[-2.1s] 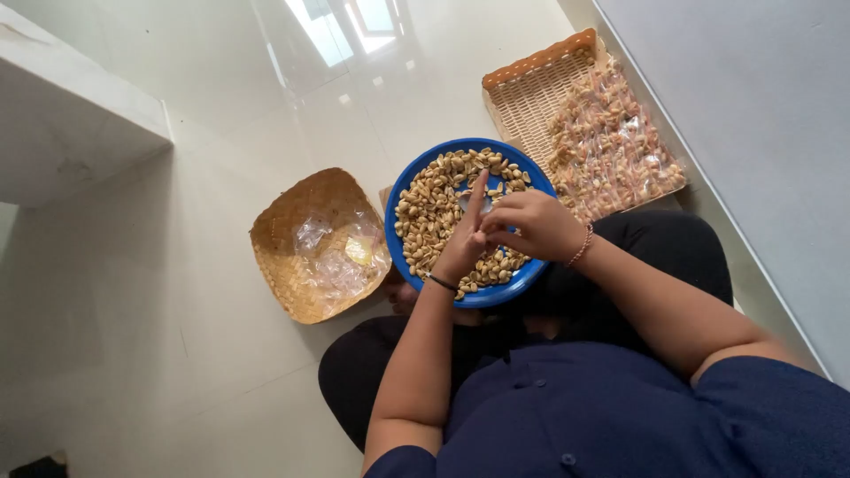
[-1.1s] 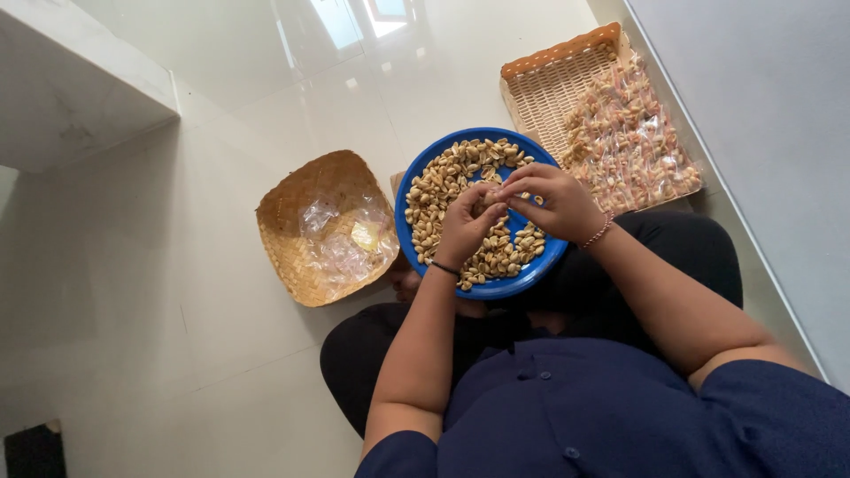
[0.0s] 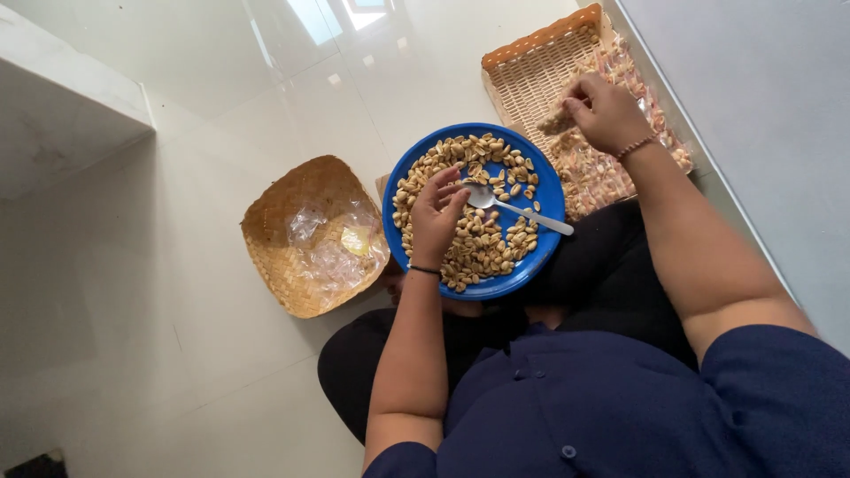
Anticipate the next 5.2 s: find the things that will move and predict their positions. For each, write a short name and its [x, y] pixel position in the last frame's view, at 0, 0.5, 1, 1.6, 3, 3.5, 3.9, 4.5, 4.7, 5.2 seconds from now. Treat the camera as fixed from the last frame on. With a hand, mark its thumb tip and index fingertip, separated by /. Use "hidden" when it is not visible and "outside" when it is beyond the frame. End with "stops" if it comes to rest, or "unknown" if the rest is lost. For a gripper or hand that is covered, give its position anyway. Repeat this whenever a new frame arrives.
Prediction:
small clear packet of brown snacks: hidden hidden hidden hidden hidden hidden [725, 278] [686, 307] [665, 308] [661, 299]
left hand: [468, 193]/[457, 170] [461, 195]/[451, 176] [455, 198]/[444, 180] [448, 197]/[440, 181] [461, 198]/[452, 183] [460, 206]/[454, 190] [497, 212]/[492, 195] [692, 335]/[706, 310] [678, 340]/[691, 320] [667, 318]/[664, 311]
right hand: [570, 102]/[569, 103] [556, 138]/[557, 132] [540, 153]/[540, 145] [648, 135]/[657, 126] unknown

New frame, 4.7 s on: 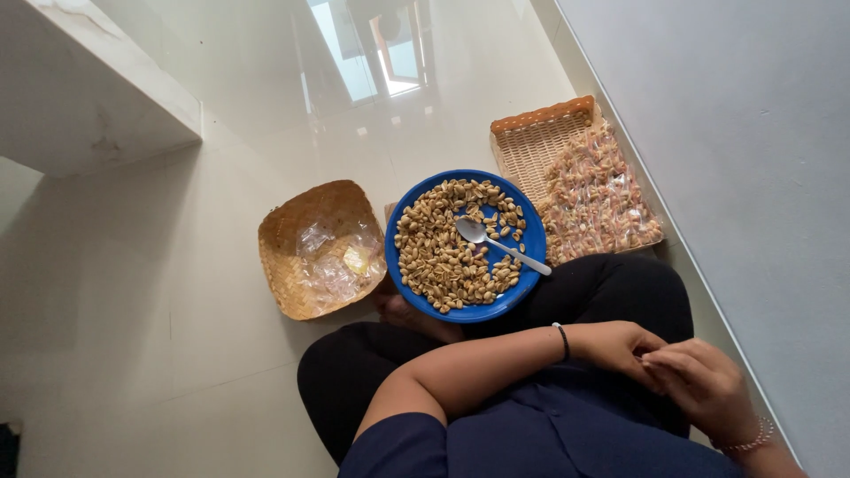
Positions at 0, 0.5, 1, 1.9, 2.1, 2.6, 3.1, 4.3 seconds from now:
small clear packet of brown snacks: [643, 357] [640, 349] [660, 341] [663, 355] [666, 360] [656, 341] [686, 342] [697, 337]
left hand: [651, 390]/[665, 375] [644, 369]/[642, 363] [655, 363]/[653, 338] [651, 368]/[664, 349] [647, 372]/[661, 351] [645, 356]/[654, 340] [654, 362]/[664, 331] [522, 290]/[567, 284]
right hand: [652, 369]/[651, 359] [641, 368]/[644, 351] [701, 337]/[688, 328] [685, 336]/[659, 341] [698, 333]/[685, 345] [699, 338]/[669, 324] [740, 342]/[719, 335] [544, 330]/[525, 318]

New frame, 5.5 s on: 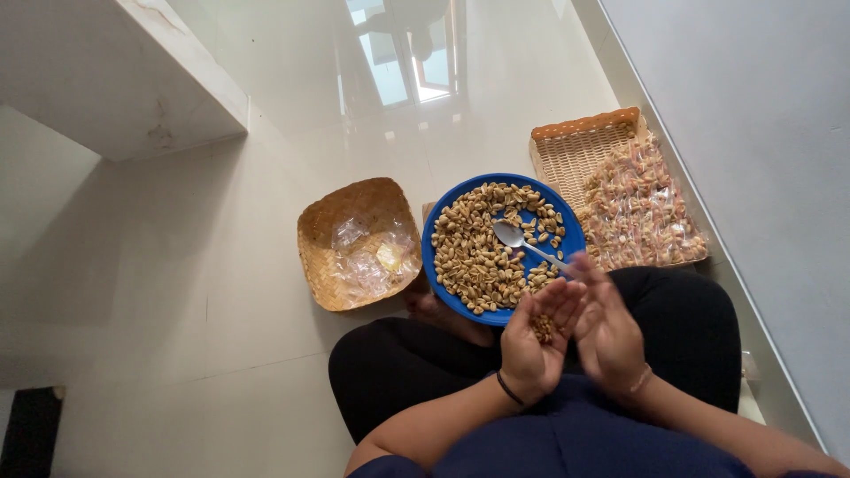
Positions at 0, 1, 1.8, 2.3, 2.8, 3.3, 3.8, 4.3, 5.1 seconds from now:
left hand: [527, 294]/[563, 284] [544, 393]/[559, 348] [428, 313]/[425, 256] [358, 367]/[354, 297] [378, 213]/[367, 200] [372, 262]/[372, 222] [360, 257]/[353, 248] [339, 253]/[344, 252] [435, 202]/[433, 202]
right hand: [600, 293]/[582, 268] [533, 299]/[514, 309] unknown

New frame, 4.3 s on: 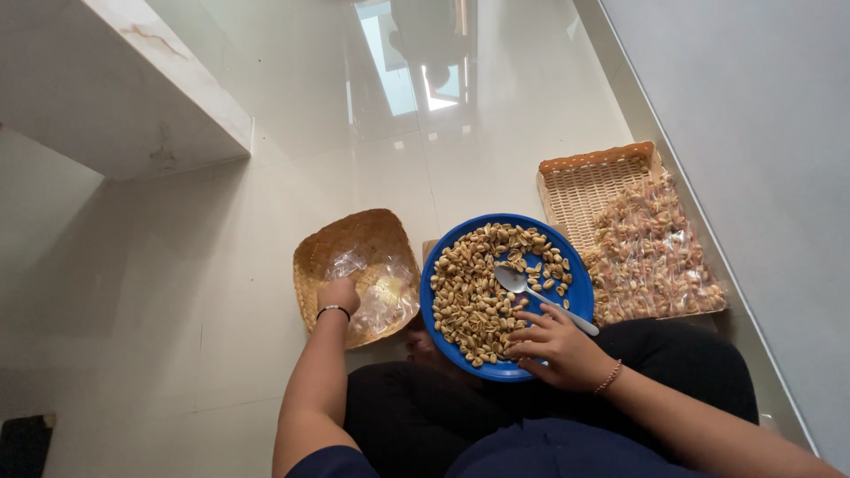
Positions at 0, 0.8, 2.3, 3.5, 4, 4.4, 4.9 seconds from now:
small clear plastic bag of peanuts: hidden [462, 284] [503, 312] [506, 316] [466, 289] [437, 271] [442, 272]
left hand: [345, 295]/[351, 292] [449, 273]/[447, 274] [501, 318]/[495, 317] [511, 321]/[511, 303] [487, 287]/[475, 285] [463, 265]/[445, 265] [466, 268]/[450, 269]
right hand: [521, 364]/[512, 356] [488, 315]/[477, 279] [509, 318]/[521, 319] [514, 318]/[507, 320] [563, 282]/[568, 264] [584, 305]/[587, 286] [558, 307]/[575, 300]

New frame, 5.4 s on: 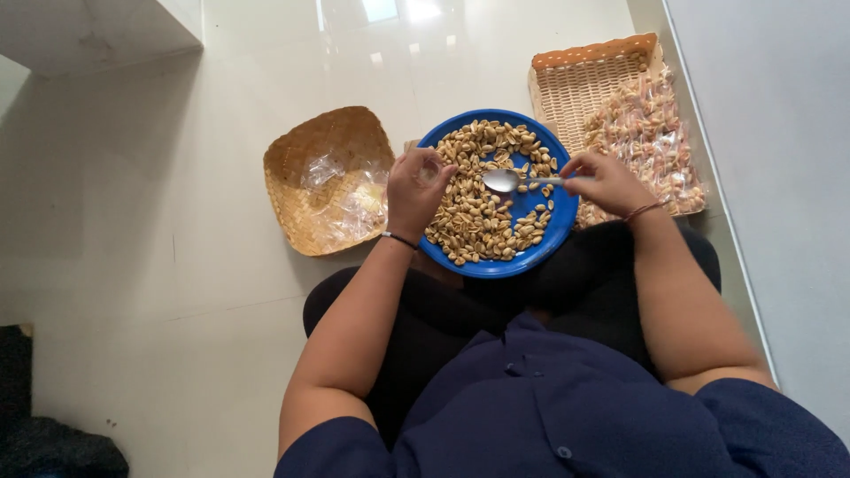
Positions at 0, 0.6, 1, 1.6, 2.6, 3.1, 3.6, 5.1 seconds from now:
small clear plastic bag of peanuts: [428, 173] [475, 141] [465, 154] [498, 169] [489, 162] [477, 160] [482, 167] [493, 172]
metal spoon: [535, 181] [508, 169] [548, 161] [594, 117] [604, 135] [525, 199] [580, 151] [571, 151]
left hand: [460, 166]/[441, 165] [511, 135]/[491, 130] [488, 150]/[473, 149] [504, 168]/[497, 154] [514, 158]/[499, 160] [505, 151]/[486, 154] [501, 160]/[482, 161] [514, 177]/[504, 161]
right hand: [567, 188]/[563, 176] [521, 147]/[510, 155] [602, 119]/[586, 128] [632, 86]/[613, 101] [646, 97]/[627, 118] [548, 175]/[537, 183] [632, 121]/[611, 130] [623, 132]/[614, 148]

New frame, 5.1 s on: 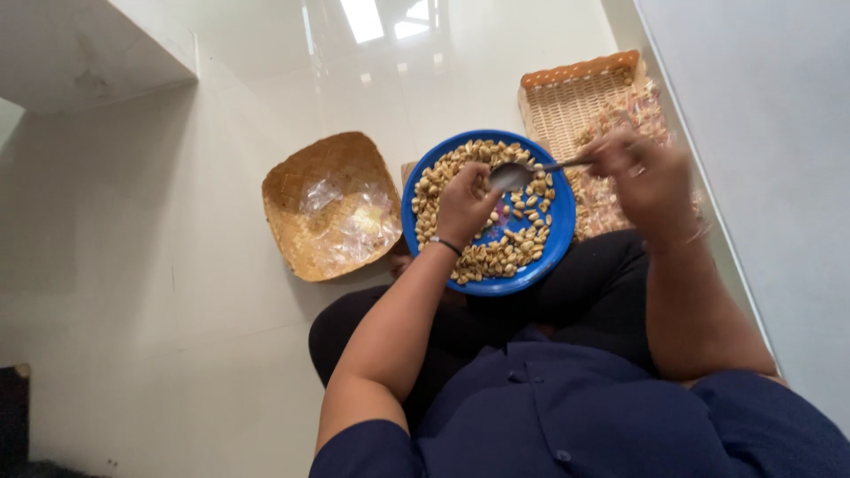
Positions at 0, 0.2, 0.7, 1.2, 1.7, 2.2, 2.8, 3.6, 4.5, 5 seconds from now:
small clear plastic bag of peanuts: [481, 187] [477, 180] [463, 188] [473, 201] [494, 177] [492, 185] [488, 184] [489, 188] [492, 184] [490, 170]
metal spoon: [551, 166] [571, 162] [533, 219] [523, 223] stops
left hand: [501, 191]/[490, 176] [492, 188]/[490, 170] [421, 179]/[477, 131] [454, 180]/[479, 131] [498, 190]/[494, 174] [498, 186]/[494, 174] [491, 185]/[492, 182] [498, 190]/[491, 179] [503, 195]/[494, 178] [487, 182]/[480, 166]
right hand: [599, 146]/[592, 161] [631, 142]/[616, 141] [574, 234]/[569, 218] [482, 200]/[480, 183] [508, 168]/[510, 159] [500, 186]/[501, 175] [494, 189]/[494, 184] [504, 178]/[502, 184] [503, 179]/[505, 181] [525, 159]/[505, 149]

